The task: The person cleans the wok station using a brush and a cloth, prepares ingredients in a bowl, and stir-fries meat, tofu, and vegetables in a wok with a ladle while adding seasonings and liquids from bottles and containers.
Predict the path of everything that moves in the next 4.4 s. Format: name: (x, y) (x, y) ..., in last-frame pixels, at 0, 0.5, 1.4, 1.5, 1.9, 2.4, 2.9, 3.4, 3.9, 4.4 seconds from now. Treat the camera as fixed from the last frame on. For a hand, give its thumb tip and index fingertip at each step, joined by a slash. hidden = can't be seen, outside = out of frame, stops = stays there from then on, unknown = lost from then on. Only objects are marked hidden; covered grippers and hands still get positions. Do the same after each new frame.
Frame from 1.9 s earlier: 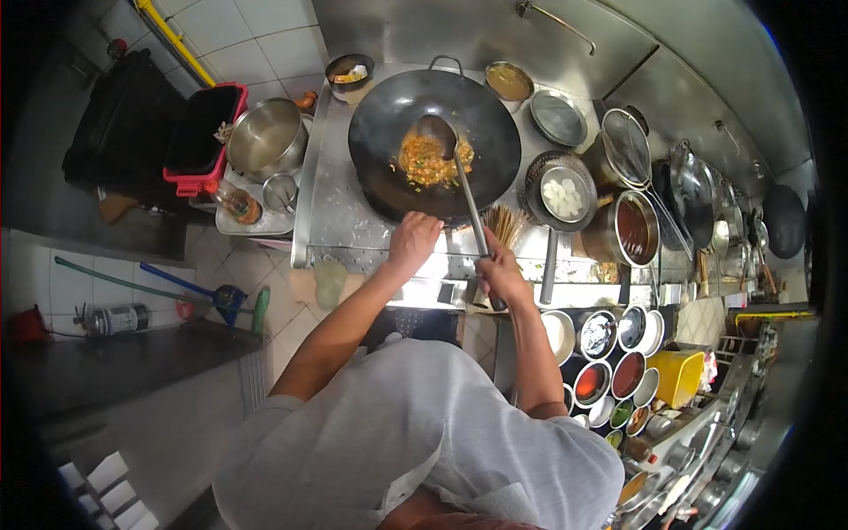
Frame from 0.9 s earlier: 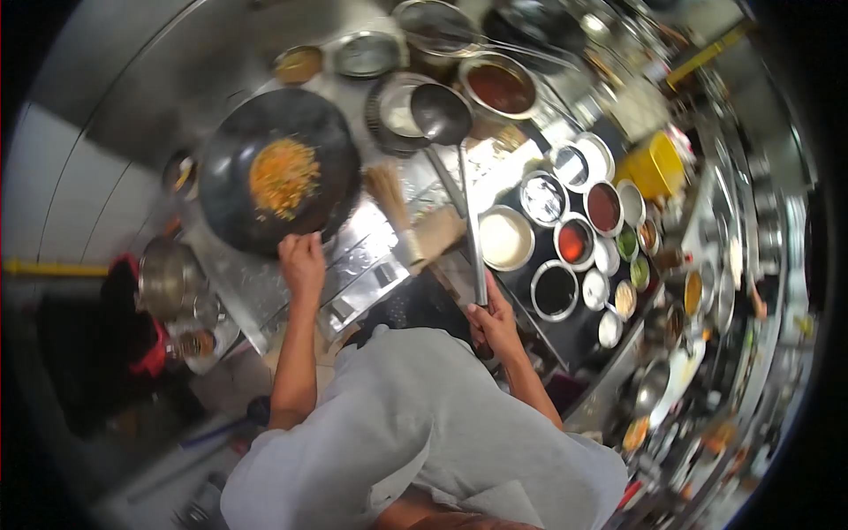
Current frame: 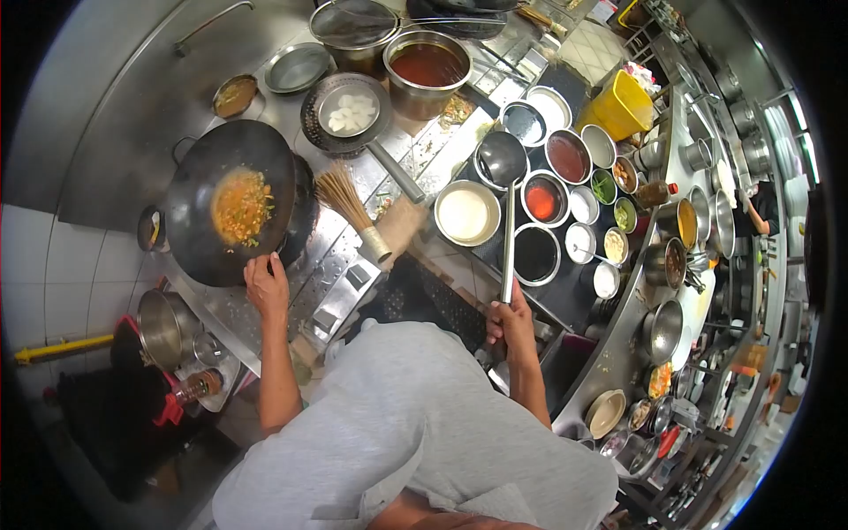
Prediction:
long-handled metal ladle: (510, 219) (503, 192) (272, 220) (278, 221) (417, 187) (565, 245) (563, 251) (590, 268) (598, 267) (604, 272)
small metal seasoning spoon: (584, 249) (584, 249) (584, 249) (584, 249) (584, 249) (597, 254) (592, 258) (626, 273) (614, 293) (637, 274)
left hand: (274, 255)/(270, 261) (274, 256)/(273, 259) (330, 267)/(322, 265) (345, 265)/(340, 260) (412, 267)/(406, 260) (544, 298)/(537, 292) (541, 304)/(534, 300) (568, 312)/(561, 307) (577, 307)/(570, 304) (584, 308)/(578, 304)
right hand: (495, 307)/(509, 274) (493, 305)/(507, 271) (346, 312)/(336, 280) (359, 313)/(341, 289) (599, 282)/(596, 281) (611, 263)/(612, 259) (614, 271)/(610, 269) (642, 291)/(640, 289) (629, 307)/(627, 306) (651, 294)/(649, 291)

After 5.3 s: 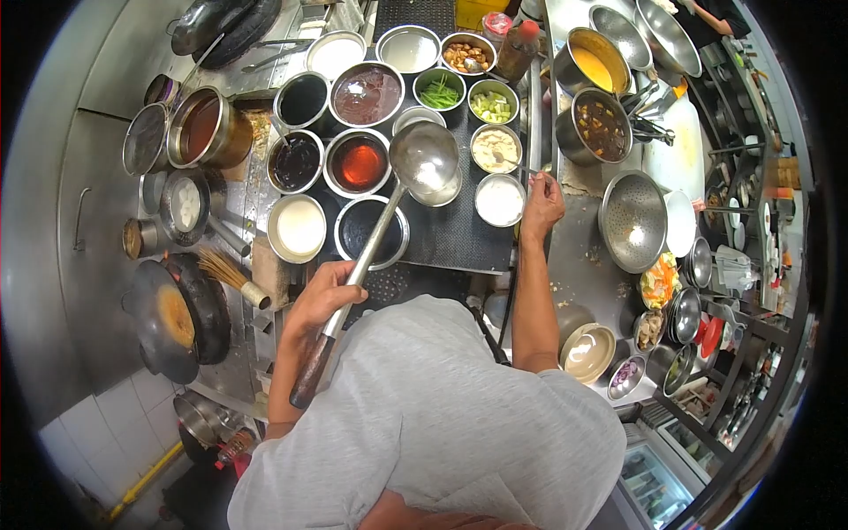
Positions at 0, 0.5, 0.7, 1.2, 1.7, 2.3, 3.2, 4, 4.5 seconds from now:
long-handled metal ladle: (383, 223) (381, 221) (379, 221) (384, 221) (389, 219) (388, 225) (149, 343) (167, 326) (228, 198)
small metal seasoning spoon: (511, 164) (506, 163) (506, 165) (508, 166) (509, 168) (511, 196) stops
left hand: (362, 295)/(367, 289) (359, 294)/(365, 289) (359, 294)/(364, 289) (363, 292)/(363, 290) (369, 287)/(365, 285) (367, 294)/(371, 290) (184, 342)/(180, 347) (192, 345)/(193, 348) (189, 339)/(190, 340)
right hand: (540, 175)/(538, 172) (535, 175)/(534, 172) (536, 176)/(534, 174) (538, 178)/(536, 175) (545, 180)/(541, 179) (535, 190)/(539, 185) (204, 368)/(202, 363) (221, 357)/(209, 336) (272, 293)/(274, 250)

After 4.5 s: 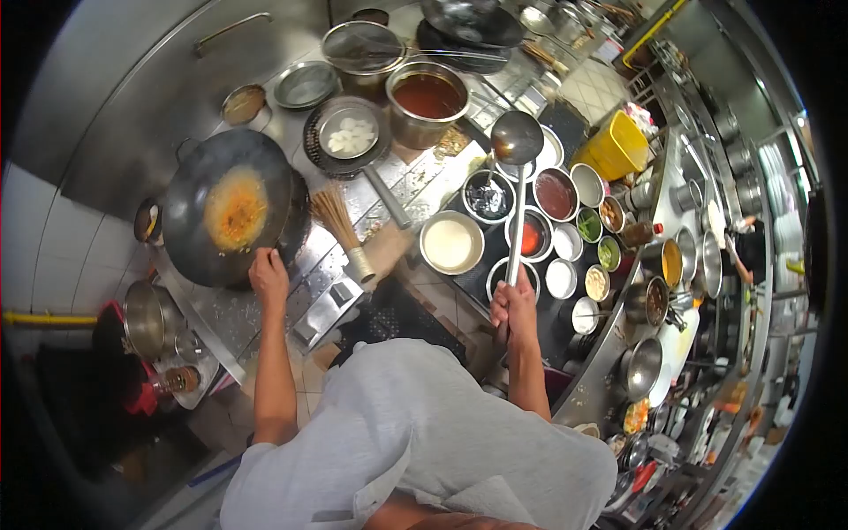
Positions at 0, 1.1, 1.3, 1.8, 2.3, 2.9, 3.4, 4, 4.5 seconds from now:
long-handled metal ladle: (521, 196) (548, 198) (548, 195) (322, 199) (244, 199) (243, 201) (206, 268) (234, 235) (261, 208)
sauce bottle with red cap: (175, 380) (175, 380) (175, 380) (175, 380) (175, 380) (172, 382) (166, 379) (172, 406) (243, 361)
left hand: (275, 251)/(272, 252) (274, 251)/(270, 252) (272, 253)/(270, 252) (271, 275)/(262, 267) (227, 385)/(215, 385) (185, 378)/(175, 391) (170, 369)/(164, 384) (184, 396)/(169, 403) (262, 356)/(239, 356)
right hand: (501, 285)/(510, 256) (538, 254)/(541, 236) (541, 260)/(542, 237) (394, 276)/(380, 248) (299, 247)/(285, 218) (304, 264)/(291, 232) (247, 280)/(234, 278) (321, 251)/(287, 230) (337, 252)/(314, 226)

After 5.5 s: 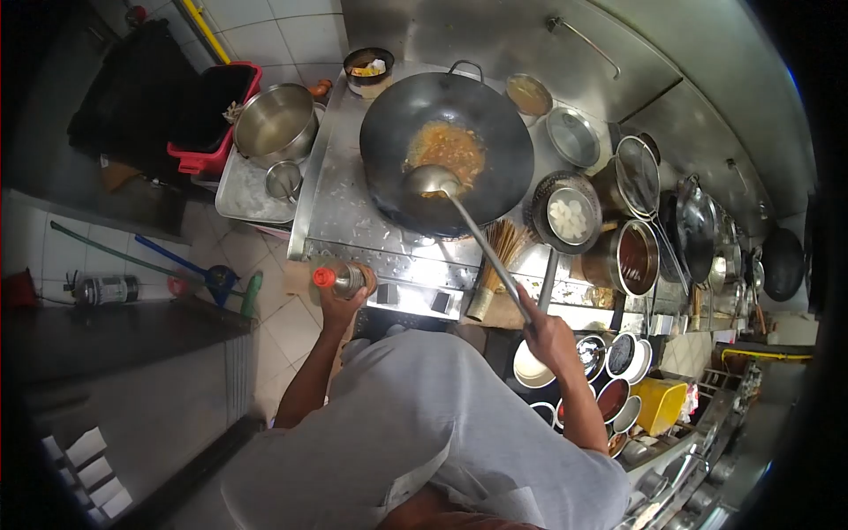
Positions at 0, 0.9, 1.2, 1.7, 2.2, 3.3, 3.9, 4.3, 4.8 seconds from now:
long-handled metal ladle: (472, 228) (463, 221) (482, 181) (480, 195) (473, 219) (490, 186) (463, 184) (447, 184) (466, 200)
sauce bottle with red cap: (343, 278) (344, 272) (337, 263) (351, 209) (385, 213) (371, 188) (219, 192) (224, 184) (238, 181)
left hand: (364, 291)/(341, 268) (365, 281)/(341, 261) (362, 272)/(338, 247) (364, 221)/(345, 194) (408, 209)/(393, 209) (384, 199)/(371, 178) (236, 189)/(219, 185) (239, 178)/(221, 180) (252, 179)/(228, 180)
right hand: (533, 328)/(524, 284) (494, 322)/(498, 280) (493, 284)/(499, 245) (490, 288)/(501, 250) (492, 308)/(493, 273) (497, 278)/(504, 239) (483, 285)/(488, 245) (500, 278)/(488, 231) (469, 316)/(480, 275)

